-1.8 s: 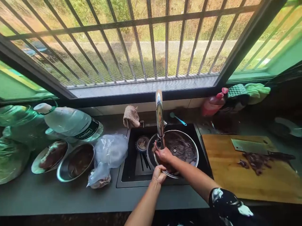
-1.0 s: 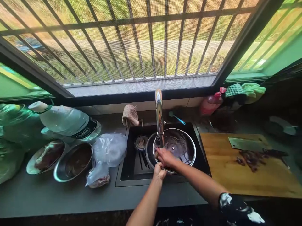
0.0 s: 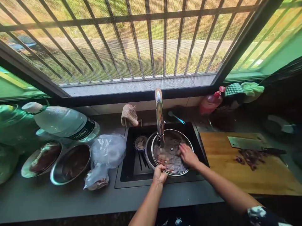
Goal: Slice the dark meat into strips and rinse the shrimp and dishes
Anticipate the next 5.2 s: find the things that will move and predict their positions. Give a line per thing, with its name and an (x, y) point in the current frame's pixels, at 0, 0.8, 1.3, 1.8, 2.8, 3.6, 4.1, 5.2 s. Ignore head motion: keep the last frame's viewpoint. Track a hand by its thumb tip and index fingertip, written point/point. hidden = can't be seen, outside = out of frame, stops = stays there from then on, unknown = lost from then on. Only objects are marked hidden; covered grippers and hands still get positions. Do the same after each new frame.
glass pot lid: (173, 153) (176, 148) (175, 152) (166, 155) (168, 157) (166, 156) (171, 154) (163, 154)
brown scouring pad: hidden hidden (193, 147) (174, 160) hidden (176, 146) (155, 161) (173, 149)
left hand: (165, 169)/(164, 159) (167, 160)/(164, 152) (160, 148)/(160, 149) (157, 144)/(161, 144) (162, 172)/(156, 156) (154, 163)/(154, 158) (153, 160)/(161, 155) (159, 169)/(153, 159)
right hand: (182, 155)/(178, 146) (190, 150)/(186, 142) (192, 150)/(192, 145) (180, 160)/(176, 157) unknown

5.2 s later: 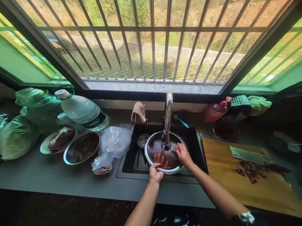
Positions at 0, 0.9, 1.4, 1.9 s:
glass pot lid: (166, 153) (150, 154) (149, 158) (153, 159)
left hand: (160, 165)/(155, 155) (145, 165)/(142, 156) (145, 158)/(144, 152) (151, 159)/(147, 154)
right hand: (177, 152)/(177, 144) (176, 140)/(175, 137) (187, 146)/(188, 144) (169, 144)/(169, 144)

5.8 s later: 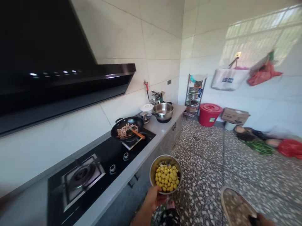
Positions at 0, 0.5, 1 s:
steel bowl of yellow chestnuts: (166, 175) (185, 117) hidden
left hand: (162, 188)/(164, 187) (184, 122)/(185, 122) unknown

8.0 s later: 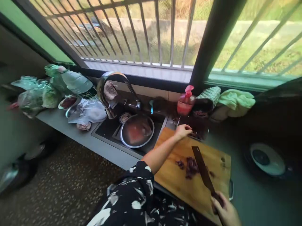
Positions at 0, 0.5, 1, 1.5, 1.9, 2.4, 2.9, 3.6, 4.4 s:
cleaver with dark handle: (185, 174) (171, 167) (182, 174) (184, 173) (183, 170) (182, 171) (180, 179) (184, 175) (182, 169)
handful of dark meat pieces: (191, 131) (160, 158) (175, 165) (178, 168) (178, 166) (177, 165) stops
left hand: (192, 132)/(191, 131) (164, 158)/(163, 157) (174, 162)/(175, 161) (178, 168)/(181, 168) (178, 168)/(180, 167) (177, 166)/(178, 167) (178, 165)/(178, 165) (177, 165)/(177, 166) (176, 165)/(175, 167)

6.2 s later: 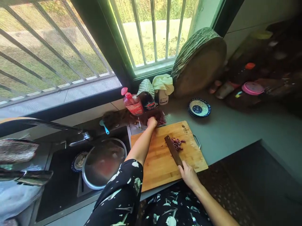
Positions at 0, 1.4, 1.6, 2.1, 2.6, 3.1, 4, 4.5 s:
cleaver with dark handle: (174, 152) (165, 154) (162, 155) (162, 161) (161, 159) (161, 162) (164, 159) (164, 160)
handful of dark meat pieces: (155, 119) (159, 159) (158, 159) stops
left hand: (157, 122)/(156, 119) (157, 157)/(158, 155) (158, 159)/(159, 158) (159, 158)/(159, 158) (158, 159)/(159, 160) (157, 157)/(158, 160) (157, 161)/(158, 161) (157, 160)/(158, 163)
right hand: (181, 165)/(181, 166) (171, 169)/(172, 170) (168, 171)/(169, 172) (165, 177)/(167, 178) (166, 177)/(168, 178) (166, 179)/(168, 181) (168, 175)/(170, 175) (169, 175)/(170, 177)

